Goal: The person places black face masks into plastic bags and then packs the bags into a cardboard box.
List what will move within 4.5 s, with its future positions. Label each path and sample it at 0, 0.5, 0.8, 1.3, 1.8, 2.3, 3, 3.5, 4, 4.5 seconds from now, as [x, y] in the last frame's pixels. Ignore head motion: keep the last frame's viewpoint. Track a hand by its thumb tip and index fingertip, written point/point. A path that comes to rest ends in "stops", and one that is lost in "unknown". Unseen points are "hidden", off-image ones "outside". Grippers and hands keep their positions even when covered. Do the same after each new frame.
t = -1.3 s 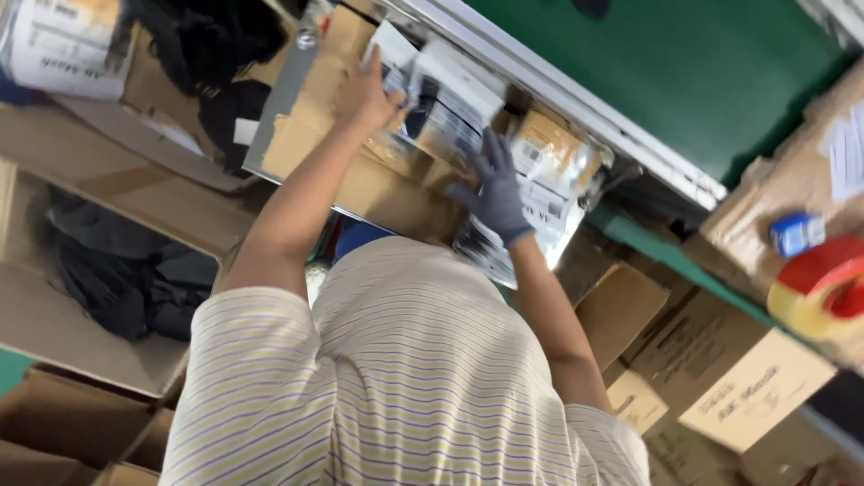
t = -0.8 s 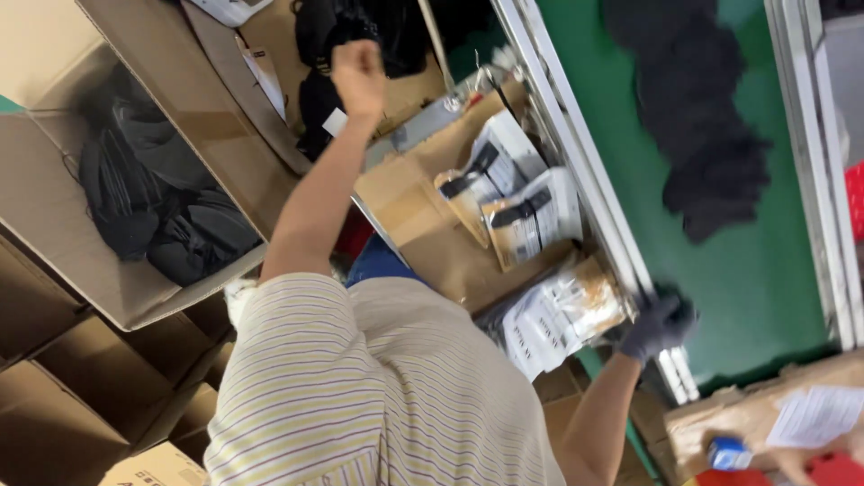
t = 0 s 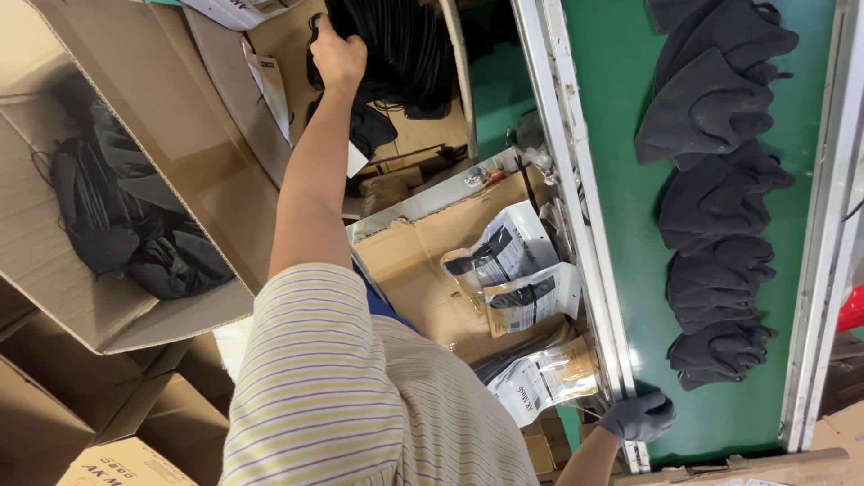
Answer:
single black face mask: [321, 30] [338, 11] [351, 9] outside outside [832, 175] hidden hidden hidden hidden
stack of black face masks: [718, 354] [718, 354] [718, 354] [718, 354] outside outside [839, 402] [661, 348] [652, 341] [666, 348]
left hand: [347, 36]/[328, 14] [367, 12]/[351, 16] [362, 26]/[360, 36] outside outside [744, 223]/[806, 195] [728, 341]/[767, 307] [584, 307]/[679, 315] [584, 308]/[680, 311] [610, 314]/[694, 319]
right hand: [667, 394]/[668, 401] [663, 397]/[665, 404] [669, 410]/[671, 415] [785, 385]/[768, 388] [821, 344]/[838, 349] [794, 283]/[826, 313] [740, 358]/[768, 349] [598, 322]/[683, 337] [605, 319]/[656, 318] [604, 311]/[646, 308]

